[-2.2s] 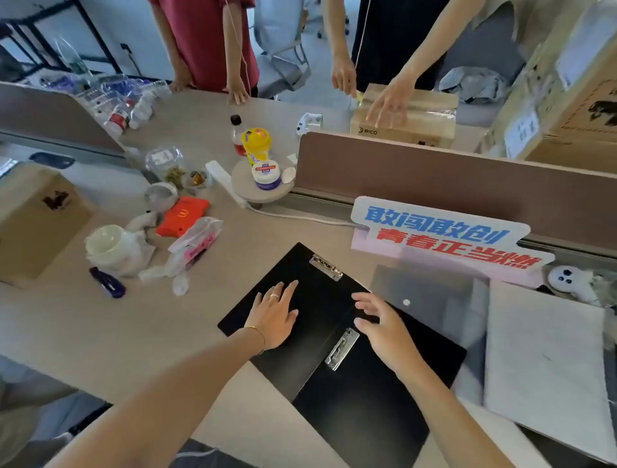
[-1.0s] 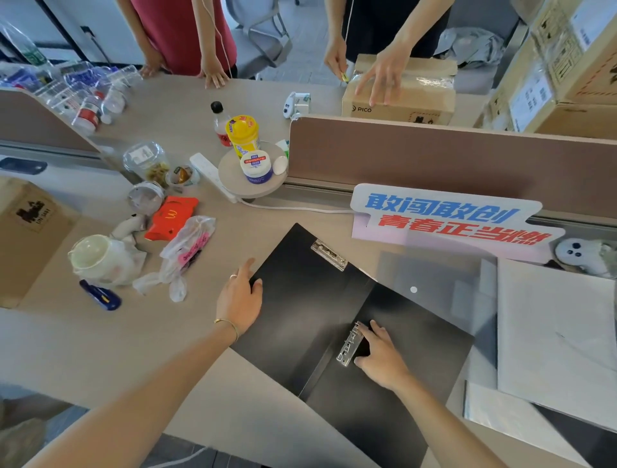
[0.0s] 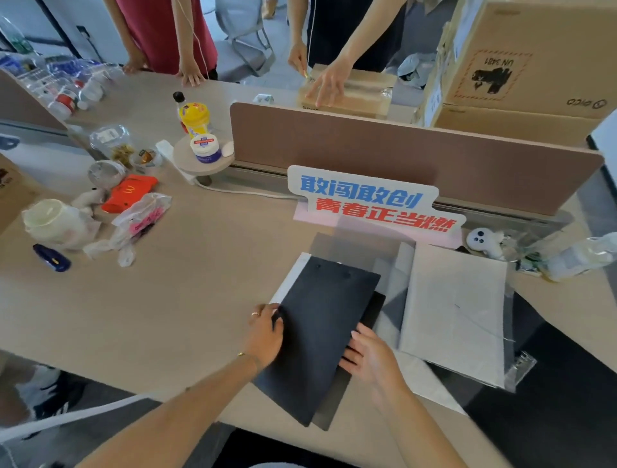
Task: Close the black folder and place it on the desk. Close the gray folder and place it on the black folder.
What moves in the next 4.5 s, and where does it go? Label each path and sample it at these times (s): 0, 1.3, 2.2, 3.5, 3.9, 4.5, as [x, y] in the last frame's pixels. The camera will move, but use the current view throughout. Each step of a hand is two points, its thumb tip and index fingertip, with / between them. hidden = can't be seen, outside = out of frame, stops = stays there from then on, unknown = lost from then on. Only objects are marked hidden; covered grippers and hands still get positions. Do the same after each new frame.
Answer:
black clip folder: [318, 333] [264, 293] [215, 249] [194, 238] stops
translucent gray folder: [419, 301] [419, 301] [419, 301] [419, 301] [401, 304] [398, 298]
left hand: [277, 322]/[279, 312] [209, 257]/[217, 260] [174, 224]/[168, 219] [340, 265]/[345, 249] [333, 287]/[331, 268] [333, 272]/[343, 269]
right hand: [350, 333]/[346, 321] [302, 298]/[305, 276] [225, 244]/[240, 230] [396, 288]/[403, 262] [421, 314]/[422, 292] [397, 312]/[398, 294]

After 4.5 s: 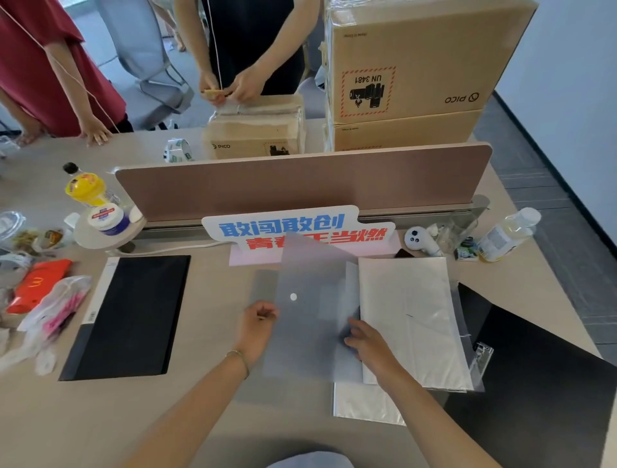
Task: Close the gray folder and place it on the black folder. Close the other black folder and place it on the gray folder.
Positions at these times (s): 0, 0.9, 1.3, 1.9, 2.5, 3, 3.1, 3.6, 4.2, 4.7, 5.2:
translucent gray folder: [355, 317] [386, 329] [380, 337] [374, 329] [287, 335] [199, 336] [190, 334] [156, 316] [155, 316] [137, 310] [137, 310]
black clip folder: [525, 381] [525, 381] [525, 381] [525, 381] [525, 381] [525, 381] [525, 381] [525, 381] [525, 381] [525, 381] [468, 365]
left hand: [273, 319]/[280, 315] [338, 339]/[352, 330] [338, 336]/[346, 333] [349, 320]/[345, 313] [219, 336]/[221, 338] [115, 337]/[116, 326] [110, 334]/[105, 321] [87, 316]/[84, 300] [86, 313]/[80, 295] [176, 336]/[181, 313] [298, 346]/[308, 328]
right hand: [346, 344]/[345, 322] [439, 318]/[446, 295] [427, 346]/[438, 318] [417, 346]/[423, 320] [322, 332]/[313, 335] [215, 330]/[228, 311] [194, 327]/[217, 305] [154, 314]/[178, 290] [154, 318]/[178, 291] [224, 331]/[237, 300] [382, 380]/[389, 349]

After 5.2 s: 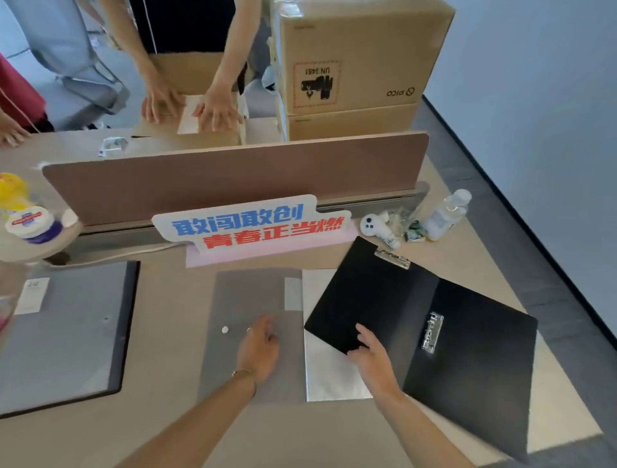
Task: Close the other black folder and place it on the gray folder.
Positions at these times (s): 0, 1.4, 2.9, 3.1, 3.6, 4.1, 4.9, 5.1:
black clip folder: [424, 333] [418, 340] [430, 345] [428, 342] [363, 324] [221, 325] [92, 331] [89, 331]
left hand: [267, 338]/[276, 319] [344, 336]/[353, 318] [414, 345]/[403, 335] [415, 346]/[404, 328] [313, 331]/[313, 312] [131, 337]/[138, 334] outside outside
right hand: [351, 357]/[355, 327] [364, 313]/[364, 328] [482, 387]/[488, 363] [478, 388]/[483, 364] [413, 344]/[402, 333] [254, 311]/[251, 311] [105, 330]/[123, 307] [95, 334]/[120, 306]

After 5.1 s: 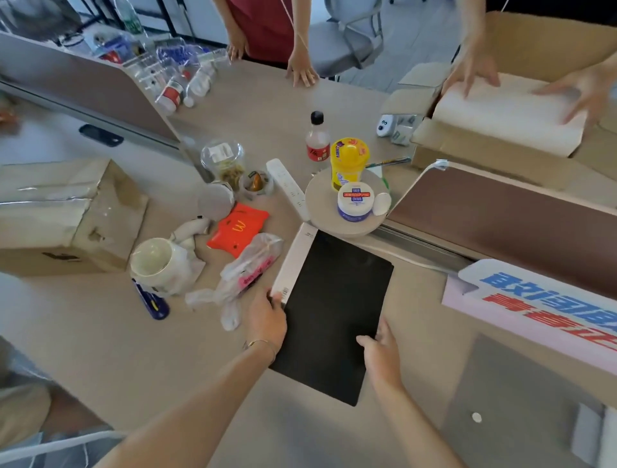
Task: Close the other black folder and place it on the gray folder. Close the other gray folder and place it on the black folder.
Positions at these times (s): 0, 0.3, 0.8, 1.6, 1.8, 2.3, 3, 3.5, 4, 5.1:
black clip folder: [328, 311] [327, 313] [322, 306] [307, 293] stops
translucent gray folder: [535, 415] [535, 415] [535, 415] outside outside outside outside outside outside [441, 442]
left hand: [275, 293]/[276, 290] [275, 292]/[278, 294] [312, 301]/[300, 284] [449, 452]/[451, 428] [481, 459]/[491, 465] outside outside outside outside [384, 412]/[380, 396]
right hand: [356, 338]/[376, 314] [352, 337]/[375, 314] [406, 348]/[419, 319] outside outside outside outside outside outside outside/[524, 463]

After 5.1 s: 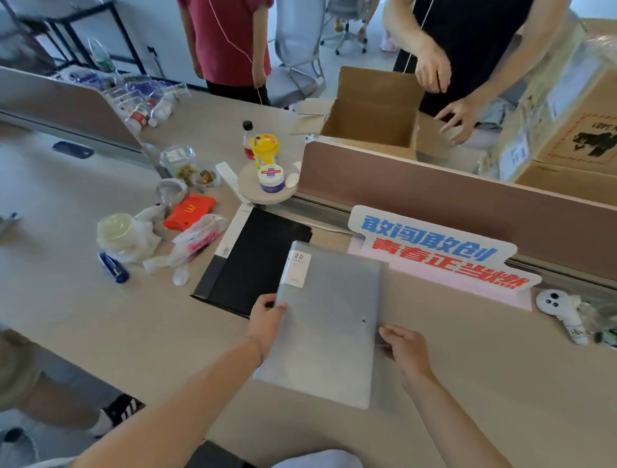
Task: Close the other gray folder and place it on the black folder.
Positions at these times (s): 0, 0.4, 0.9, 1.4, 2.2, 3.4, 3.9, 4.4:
translucent gray folder: [323, 323] [270, 287] [256, 260] [254, 259] [269, 292] [331, 284] [443, 344] [488, 347]
left hand: [284, 307]/[282, 299] [236, 273]/[235, 268] [224, 249]/[224, 241] [224, 246]/[222, 241] [246, 289]/[244, 276] [308, 273]/[304, 272] [420, 328]/[402, 323] [465, 327]/[441, 322]
right hand: [380, 332]/[376, 329] [321, 302]/[320, 292] [289, 270]/[304, 264] [284, 273]/[291, 260] [317, 305]/[326, 296] [381, 283]/[378, 285] [498, 352]/[508, 364] [541, 350]/[545, 362]

